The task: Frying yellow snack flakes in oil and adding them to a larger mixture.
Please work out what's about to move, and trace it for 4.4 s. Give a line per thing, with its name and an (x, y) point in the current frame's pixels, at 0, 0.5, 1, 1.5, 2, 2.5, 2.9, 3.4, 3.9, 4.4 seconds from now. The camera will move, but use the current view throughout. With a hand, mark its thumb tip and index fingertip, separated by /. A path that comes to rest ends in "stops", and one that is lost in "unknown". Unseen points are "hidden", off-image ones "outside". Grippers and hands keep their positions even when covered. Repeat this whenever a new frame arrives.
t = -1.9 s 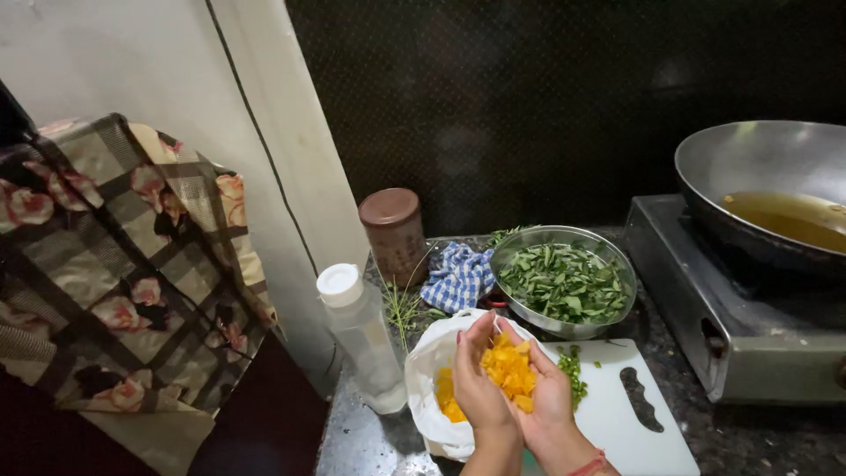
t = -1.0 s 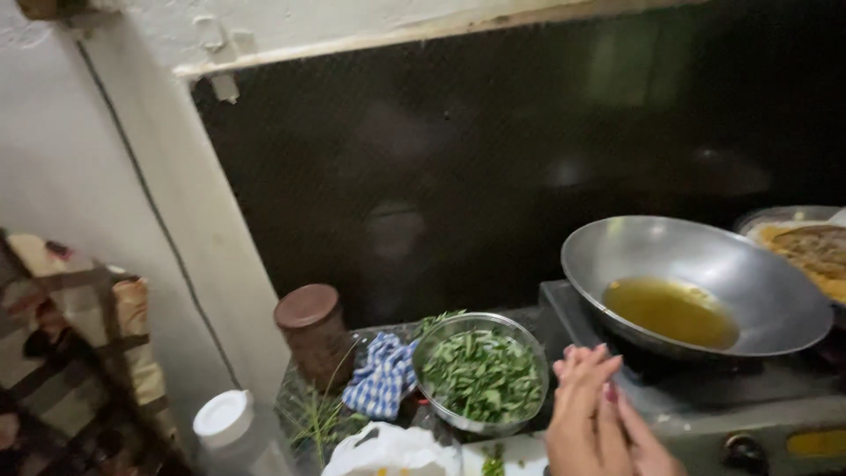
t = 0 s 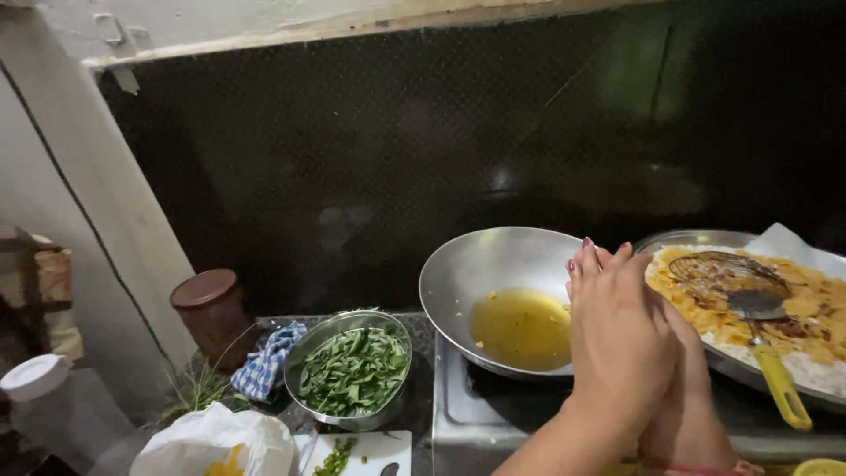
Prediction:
handful of yellow snack flakes: hidden hidden (610, 328) (610, 339) (602, 344) (627, 411) (639, 465) outside outside outside
left hand: (645, 292)/(641, 257) (632, 268)/(615, 259) (570, 266)/(598, 261) (563, 267)/(601, 273) (558, 287)/(596, 294) (579, 360)/(624, 365) (583, 425)/(642, 432) (605, 474)/outside (570, 452)/(586, 455) outside
right hand: (645, 287)/(598, 258) (623, 298)/(576, 282) (624, 312)/(579, 306) (575, 370)/(595, 313) (610, 337)/(581, 323) (631, 371)/(603, 354) (640, 426)/(612, 401) (645, 475)/(618, 450) (663, 464)/(649, 442) (664, 455)/(648, 434)

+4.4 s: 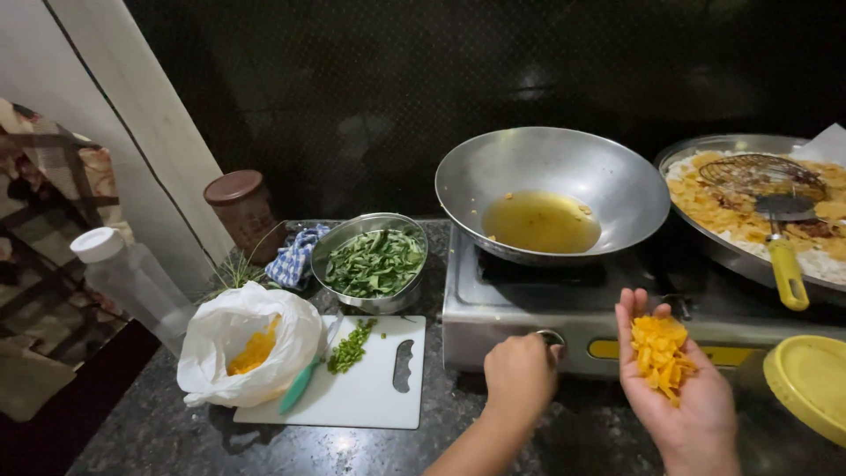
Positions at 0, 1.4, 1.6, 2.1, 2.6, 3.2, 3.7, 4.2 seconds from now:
handful of yellow snack flakes: (661, 353) (644, 218) (634, 182) (670, 168) (608, 202) (635, 222) (634, 239) hidden
left hand: (562, 350)/(536, 361) (570, 178)/(606, 173) (563, 159)/(600, 148) (525, 170)/(572, 165) (584, 156)/(595, 152) (614, 171)/(606, 150) (605, 201)/(600, 174) (626, 216)/(623, 186)
right hand: (678, 329)/(665, 308) (686, 183)/(653, 173) (674, 145)/(644, 139) (707, 141)/(689, 126) (636, 162)/(607, 158) (653, 182)/(619, 151) (662, 218)/(622, 188) (653, 223)/(624, 194)

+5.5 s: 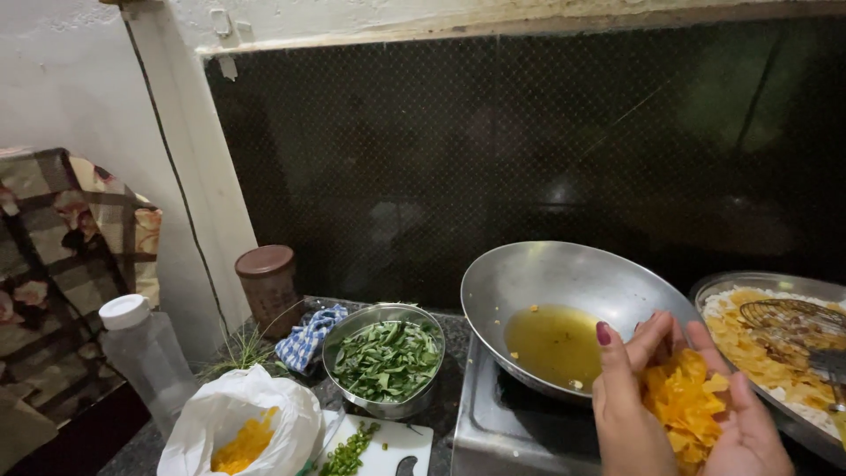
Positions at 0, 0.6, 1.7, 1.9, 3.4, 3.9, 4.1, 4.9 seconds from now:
handful of yellow snack flakes: (685, 403) (686, 409) (690, 415) (689, 417) (695, 433) (689, 434) (692, 435) (672, 271)
left hand: (592, 331)/(667, 322) (605, 335)/(669, 329) (620, 342)/(686, 337) (624, 343)/(686, 335) (670, 377)/(673, 362) (669, 373)/(674, 362) (670, 374)/(681, 357) (646, 234)/(655, 210)
right hand: (719, 358)/(653, 308) (710, 368)/(658, 326) (747, 385)/(695, 334) (745, 385)/(693, 333) (707, 404)/(698, 376) (705, 392)/(689, 368) (706, 388)/(678, 349) (667, 240)/(650, 219)

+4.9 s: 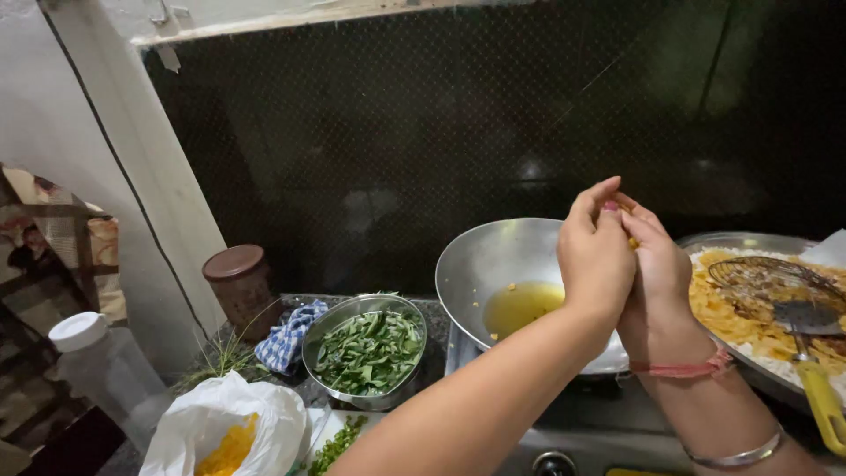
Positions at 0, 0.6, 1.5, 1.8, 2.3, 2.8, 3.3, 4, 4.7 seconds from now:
handful of yellow snack flakes: (633, 243) hidden hidden hidden (691, 307) (642, 321) (629, 331) (633, 333) (632, 325)
left hand: (605, 208)/(613, 182) (642, 216)/(622, 188) (717, 287)/(663, 242) (703, 274)/(657, 239) (649, 244)/(656, 232) (611, 287)/(615, 249) (603, 281)/(604, 265) (605, 276)/(606, 278) (593, 267)/(615, 276)
right hand: (627, 211)/(611, 191) (655, 216)/(617, 192) (705, 282)/(641, 248) (700, 265)/(657, 242) (719, 278)/(670, 268) (650, 294)/(629, 276) (637, 299)/(619, 281) (640, 291)/(623, 277) (647, 293)/(618, 280)

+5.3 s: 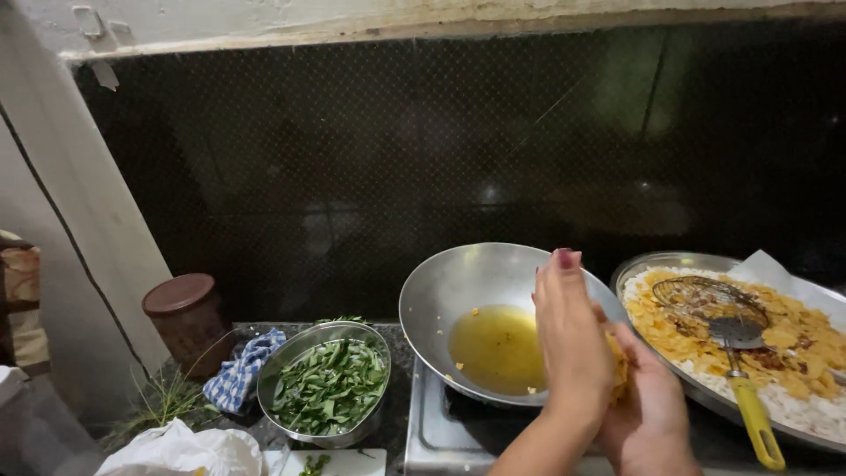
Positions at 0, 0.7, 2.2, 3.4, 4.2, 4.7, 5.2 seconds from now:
handful of yellow snack flakes: (617, 362) (629, 329) (578, 315) (540, 307) (523, 313) (526, 312) (531, 311)
left hand: (565, 260)/(575, 257) (552, 298)/(571, 296) (506, 286)/(543, 267) (604, 294)/(589, 263) (573, 298)/(561, 278) (573, 302)/(561, 276) (572, 305)/(561, 277)
right hand: (625, 325)/(588, 310) (652, 304)/(625, 285) (617, 277)/(570, 261) (637, 282)/(605, 257) (594, 292)/(562, 276) stops

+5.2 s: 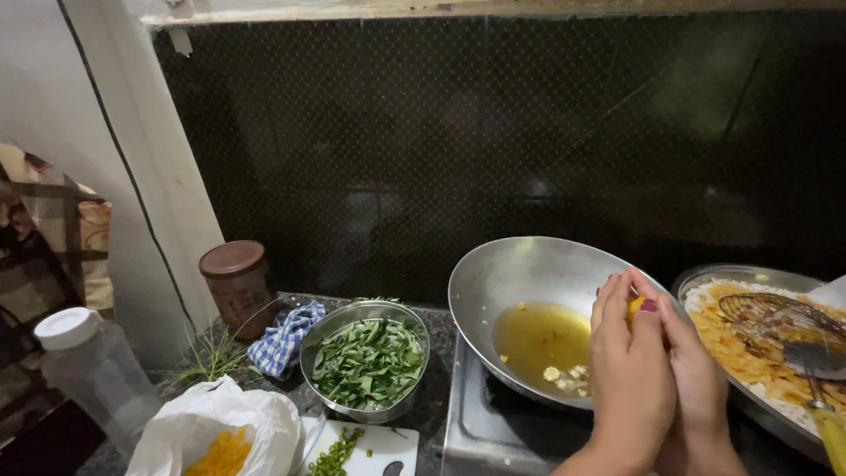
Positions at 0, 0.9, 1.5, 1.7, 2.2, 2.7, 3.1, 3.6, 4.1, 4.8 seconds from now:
handful of yellow snack flakes: (637, 307) (646, 320) (646, 315) (643, 303) (630, 359) stops
wire skimmer with yellow handle: (789, 336) (789, 336) (789, 336) (789, 336) (789, 336) (789, 336) (789, 336) (789, 336) outside (647, 310)
left hand: (643, 310)/(628, 279) (644, 311)/(626, 280) (643, 309)/(624, 279) (638, 293)/(622, 270) (557, 234)/(559, 241) (584, 274)/(591, 256) (588, 287)/(588, 242) (539, 290)/(541, 269) (494, 298)/(502, 276) (472, 310)/(478, 292)
right hand: (670, 300)/(628, 277) (670, 299)/(625, 274) (666, 298)/(623, 275) (660, 288)/(620, 264) (654, 250)/(626, 238) (625, 287)/(605, 271) (622, 315)/(598, 275) (758, 421)/(804, 380) (830, 383)/(842, 362) (735, 386)/(729, 363)

